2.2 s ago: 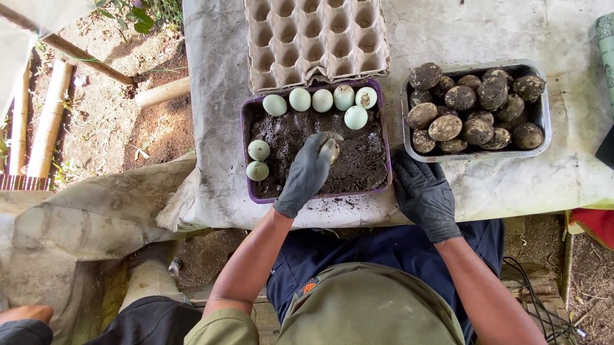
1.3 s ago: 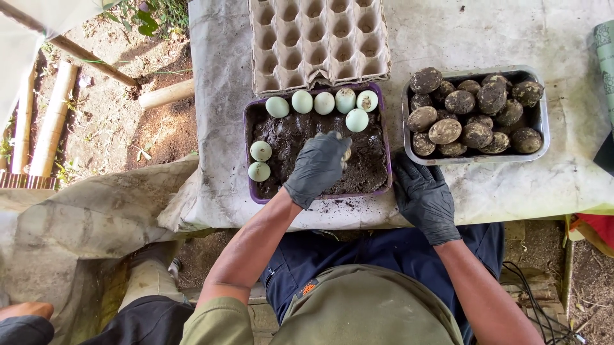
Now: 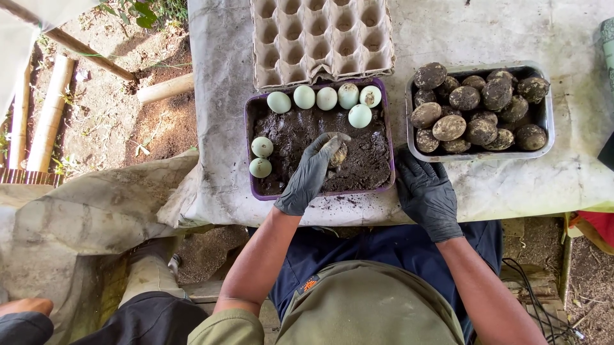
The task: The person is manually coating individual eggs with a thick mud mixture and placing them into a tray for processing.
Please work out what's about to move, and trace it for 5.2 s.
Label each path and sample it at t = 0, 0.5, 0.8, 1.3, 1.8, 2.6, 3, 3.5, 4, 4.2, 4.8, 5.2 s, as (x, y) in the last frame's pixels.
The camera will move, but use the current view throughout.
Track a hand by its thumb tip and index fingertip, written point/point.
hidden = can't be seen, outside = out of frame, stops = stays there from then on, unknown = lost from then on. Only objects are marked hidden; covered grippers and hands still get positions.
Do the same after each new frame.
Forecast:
mud-coated egg: (337, 152) (335, 156) (332, 156) (335, 156) (333, 154) (331, 160) (336, 156) (330, 158) (331, 158) (328, 162) (324, 159) (319, 156)
left hand: (340, 139)/(347, 138) (354, 152)/(349, 146) (340, 145)/(339, 139) (335, 140)/(339, 127) (347, 151)/(342, 141) (331, 135)/(336, 138) (331, 138)/(338, 132) (324, 141)/(336, 137) (348, 156)/(341, 144) (326, 141)/(340, 141) (317, 142)/(328, 133) (311, 148)/(318, 134)

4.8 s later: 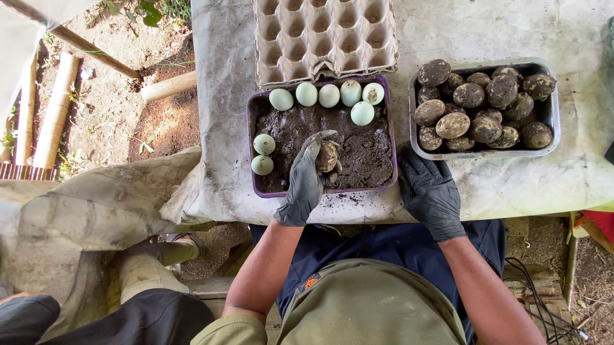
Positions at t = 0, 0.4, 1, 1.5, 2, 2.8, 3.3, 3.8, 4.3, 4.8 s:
left hand: (318, 140)/(330, 131) (313, 146)/(320, 131) (317, 140)/(320, 133) (303, 148)/(310, 135) (317, 154)/(329, 138) (322, 153)/(326, 160) (340, 157)/(330, 135) (326, 150)/(322, 137) (317, 140)/(328, 137) (323, 143)/(333, 151)

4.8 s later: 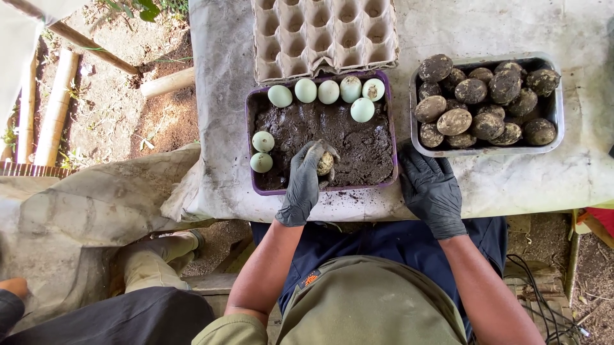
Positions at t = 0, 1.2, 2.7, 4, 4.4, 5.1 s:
mud-coated egg: (324, 162) (324, 158) (327, 154) (340, 163) (335, 161) (341, 159)
left hand: (323, 140)/(333, 148) (340, 154)/(333, 144) (341, 147)/(325, 138) (339, 146)/(346, 144) (350, 163)/(342, 144) (343, 153)/(346, 139)

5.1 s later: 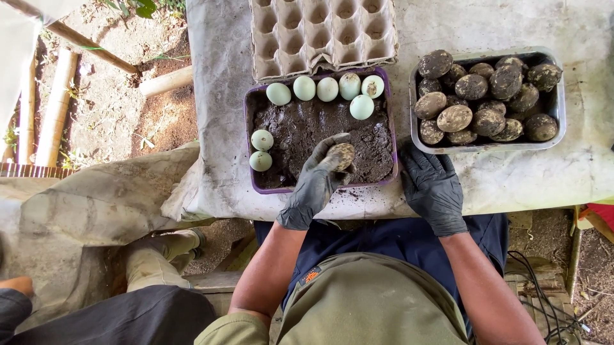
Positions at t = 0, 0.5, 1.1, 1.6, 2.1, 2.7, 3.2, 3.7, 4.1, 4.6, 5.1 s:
mud-coated egg: (340, 157) (332, 155) (343, 158) (330, 162) (330, 162) (335, 163) (331, 162) stops
left hand: (341, 151)/(344, 137) (344, 152)/(337, 138) (348, 165)/(342, 139) (322, 143)/(335, 147) (328, 149)/(336, 145) (345, 160)/(339, 145) (347, 158)/(337, 145) (335, 153)/(338, 140) (346, 167)/(339, 153) stops

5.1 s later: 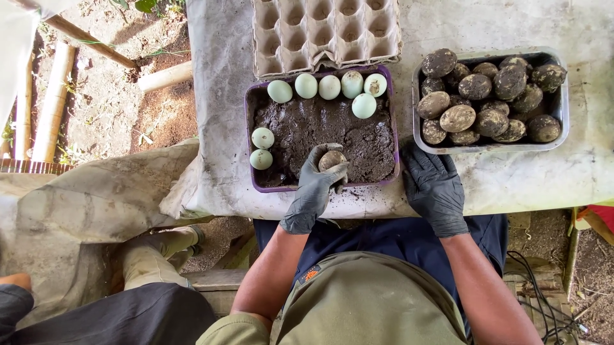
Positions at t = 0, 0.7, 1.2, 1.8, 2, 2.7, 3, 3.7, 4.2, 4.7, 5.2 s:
left hand: (349, 164)/(339, 147) (352, 164)/(341, 150) (326, 149)/(342, 153) (336, 155)/(340, 150) (350, 161)/(343, 156) (348, 162)/(340, 152) (341, 157)/(340, 154) (342, 162)/(342, 152) (328, 153)/(338, 146) (323, 151)/(335, 147) (345, 164)/(346, 149)

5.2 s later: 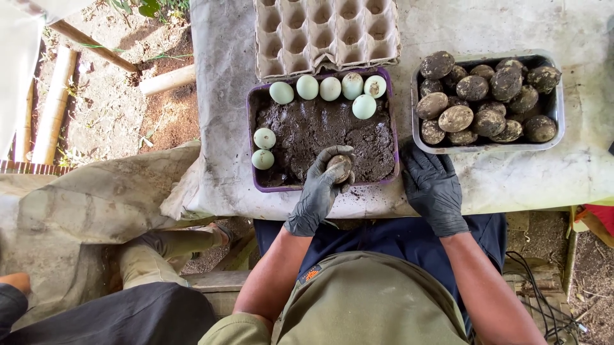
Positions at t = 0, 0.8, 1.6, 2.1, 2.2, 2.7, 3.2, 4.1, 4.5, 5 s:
left hand: (346, 163)/(347, 148) (343, 164)/(351, 153) (333, 159)/(346, 151) (352, 168)/(343, 149) (342, 163)/(340, 153) (325, 152)/(345, 152) (335, 157)/(336, 155) (329, 152)/(347, 159) (327, 151)/(339, 156) (334, 158)/(341, 153)
right hand: (401, 171)/(400, 153) (400, 161)/(396, 137) (395, 157)/(394, 137) (396, 157)/(393, 137) (397, 158)/(394, 139) (396, 158)/(393, 138) (394, 159)/(392, 142) stops

